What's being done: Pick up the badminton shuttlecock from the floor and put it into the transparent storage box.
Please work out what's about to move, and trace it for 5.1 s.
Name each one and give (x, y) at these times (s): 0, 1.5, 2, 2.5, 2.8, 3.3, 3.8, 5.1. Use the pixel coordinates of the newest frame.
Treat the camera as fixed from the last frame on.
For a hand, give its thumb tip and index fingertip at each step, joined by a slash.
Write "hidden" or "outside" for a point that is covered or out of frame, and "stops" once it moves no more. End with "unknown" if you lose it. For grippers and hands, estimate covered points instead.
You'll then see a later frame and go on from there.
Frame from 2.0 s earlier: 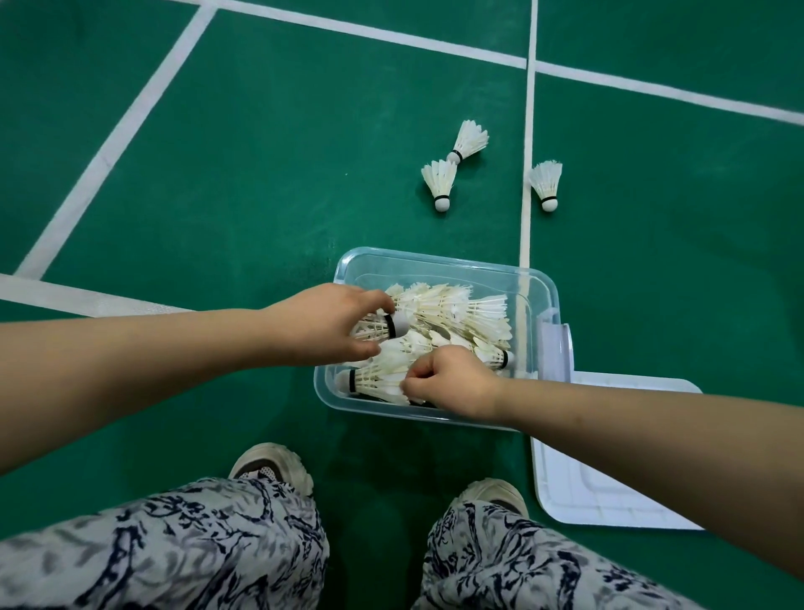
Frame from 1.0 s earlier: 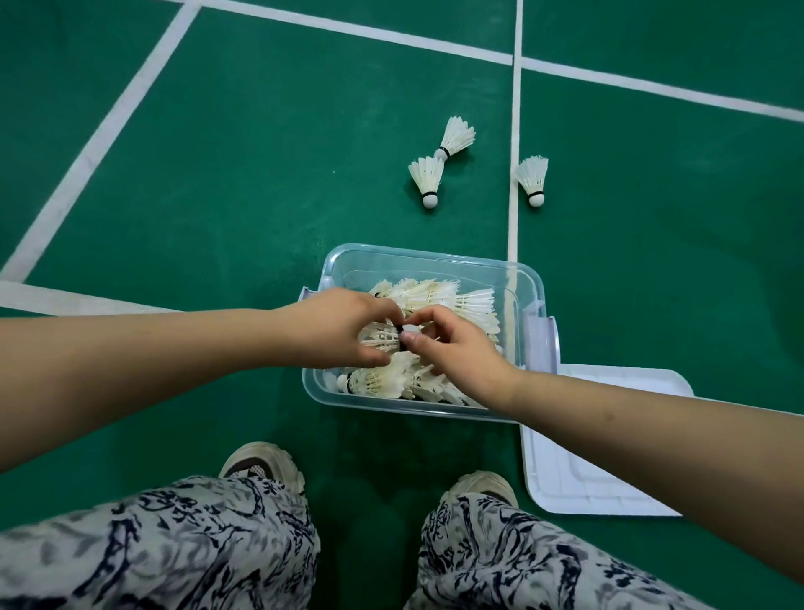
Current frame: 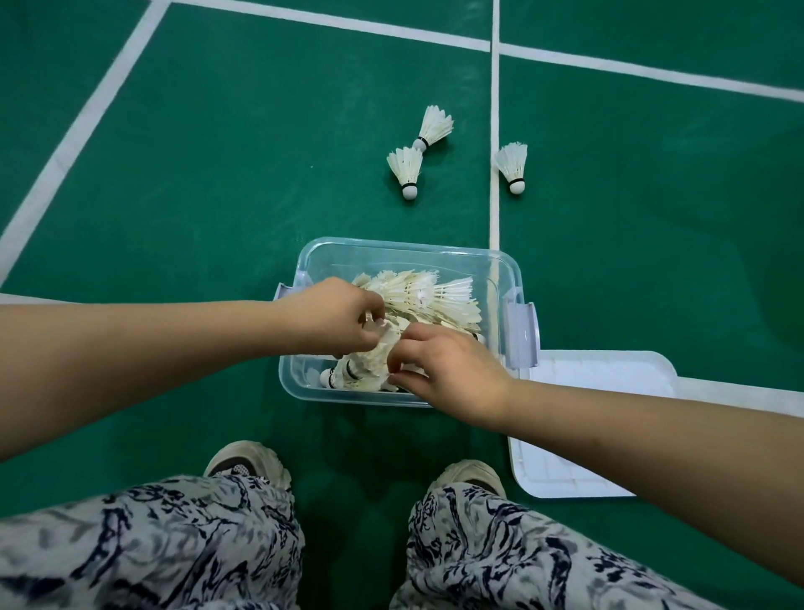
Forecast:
white feather shuttlecock: (406, 171) (406, 171) (418, 182) (382, 185) (368, 193) (362, 195) hidden (286, 382)
white feather shuttlecock: (433, 127) (433, 127) (433, 127) (431, 126) (409, 126) (426, 106) (389, 163) (394, 365)
white feather shuttlecock: (513, 166) (513, 166) (484, 167) (456, 168) (437, 168) (446, 166) (422, 232) (376, 312)
left hand: (381, 322)/(377, 324) (425, 169)/(403, 123) (434, 152)/(428, 130) (422, 134)/(406, 108) (405, 147)/(387, 119) (427, 141)/(420, 72) (408, 265)/(407, 197) (383, 328)/(371, 281)
right hand: (385, 369)/(386, 360) (470, 169)/(479, 143) (499, 156)/(488, 146) (446, 125)/(451, 125) (423, 120)/(423, 131) (438, 112)/(431, 122) (409, 177)/(411, 183) (414, 370)/(425, 391)

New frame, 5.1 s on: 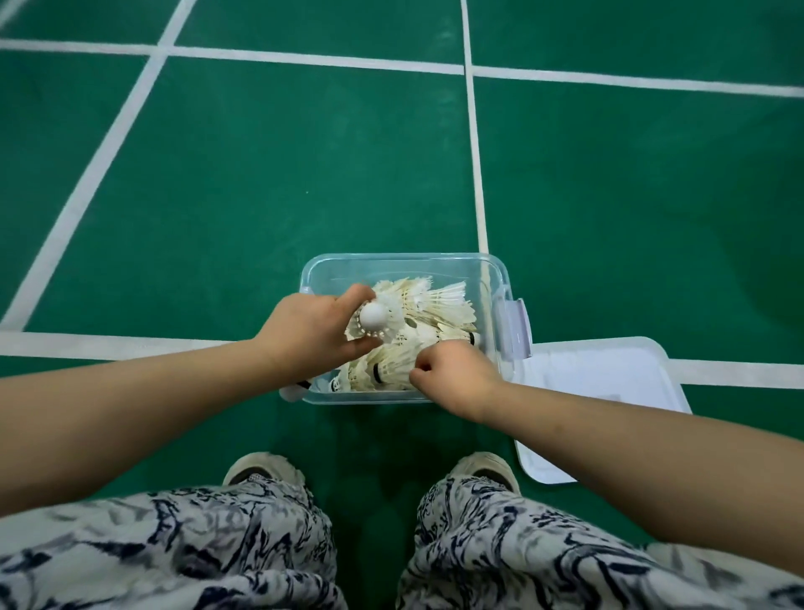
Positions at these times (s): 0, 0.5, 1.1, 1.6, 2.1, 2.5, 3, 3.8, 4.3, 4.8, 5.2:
white feather shuttlecock: (298, 387) (282, 410) (301, 397) (308, 396) (293, 398) hidden hidden (470, 326) (476, 331) (455, 350) (447, 367)
white feather shuttlecock: (376, 317) (384, 359) (422, 326) (435, 356) (415, 365) (428, 368) stops
left hand: (383, 331)/(369, 289) (384, 370)/(400, 323) (403, 347)/(416, 287) (409, 348)/(410, 319) (407, 377)/(412, 371) (421, 368)/(416, 351) (446, 364)/(454, 294) (442, 377)/(434, 308) (415, 414)/(427, 340) (416, 413)/(427, 351) (422, 413)/(438, 369)
right hand: (415, 369)/(427, 387) (410, 385)/(415, 378) (443, 312)/(444, 316) (449, 335)/(455, 350) (427, 378)/(432, 379) (431, 362)/(443, 355) (416, 353)/(401, 341) (492, 320)/(491, 317) (496, 328)/(501, 334) (470, 348)/(468, 355) (477, 368)/(475, 380)

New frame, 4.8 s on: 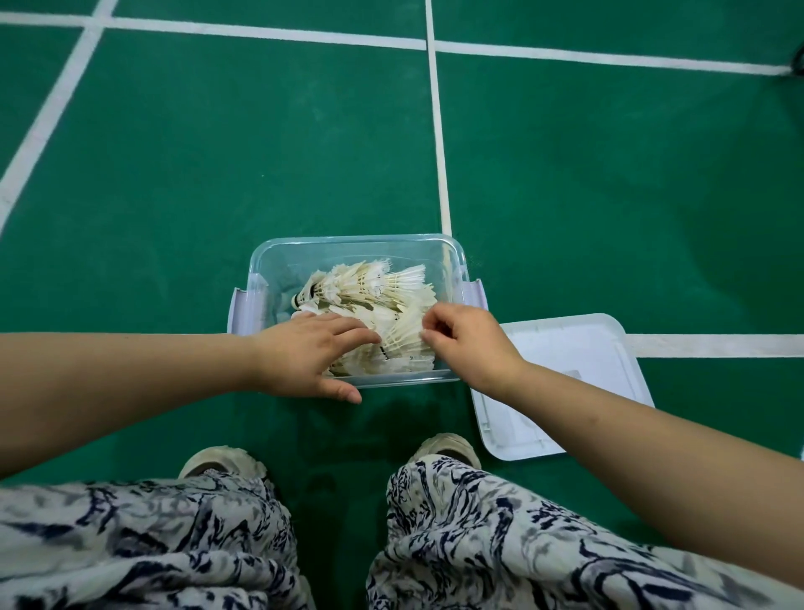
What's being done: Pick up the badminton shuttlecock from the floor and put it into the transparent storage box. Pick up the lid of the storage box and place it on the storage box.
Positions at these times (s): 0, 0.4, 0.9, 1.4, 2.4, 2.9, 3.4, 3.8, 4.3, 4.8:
white feather shuttlecock: (406, 333) (400, 350) (419, 353) hidden hidden hidden hidden hidden hidden hidden
white storage box lid with handle: (560, 386) (560, 386) (560, 386) (560, 386) (579, 359) (621, 340) (617, 281) (434, 302) (367, 311) (370, 316)
left hand: (367, 399)/(383, 336) (373, 399)/(395, 353) (431, 329)/(430, 302) (508, 372)/(524, 341) (524, 399)/(515, 372) (570, 345)/(562, 315) (510, 244)/(494, 216) (342, 228)/(315, 223) (256, 256)/(243, 277) (267, 260)/(256, 277)
right hand: (425, 331)/(423, 337) (434, 351)/(433, 362) (529, 303)/(516, 312) (558, 417)/(557, 412) (559, 414)/(554, 409) (631, 354)/(631, 338) (574, 221)/(585, 191) (372, 215)/(382, 199) (281, 231)/(298, 230) (294, 240)/(307, 243)

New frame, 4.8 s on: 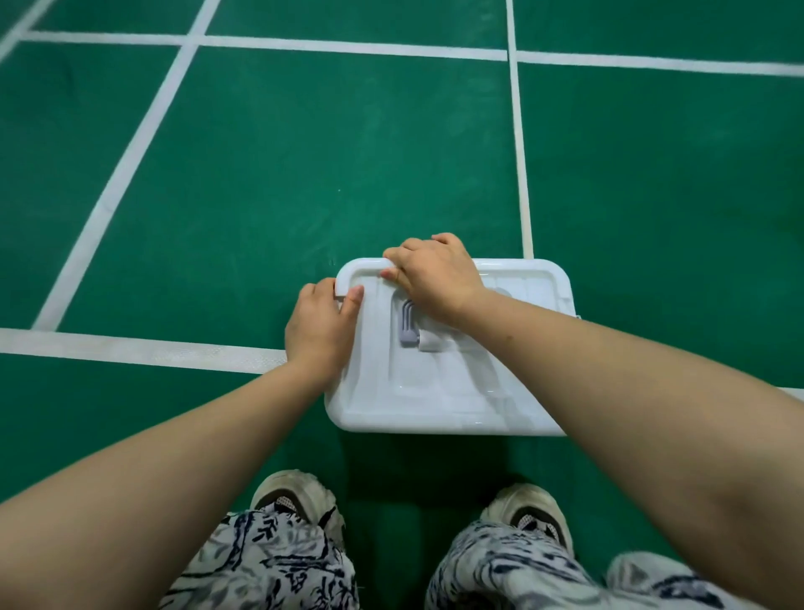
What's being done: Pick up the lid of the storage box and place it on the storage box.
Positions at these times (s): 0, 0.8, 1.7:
left hand: (354, 283)/(339, 298) (348, 314)/(309, 328) (343, 310)/(330, 333)
right hand: (383, 264)/(393, 266) (489, 309)/(509, 265) (553, 314)/(585, 310)

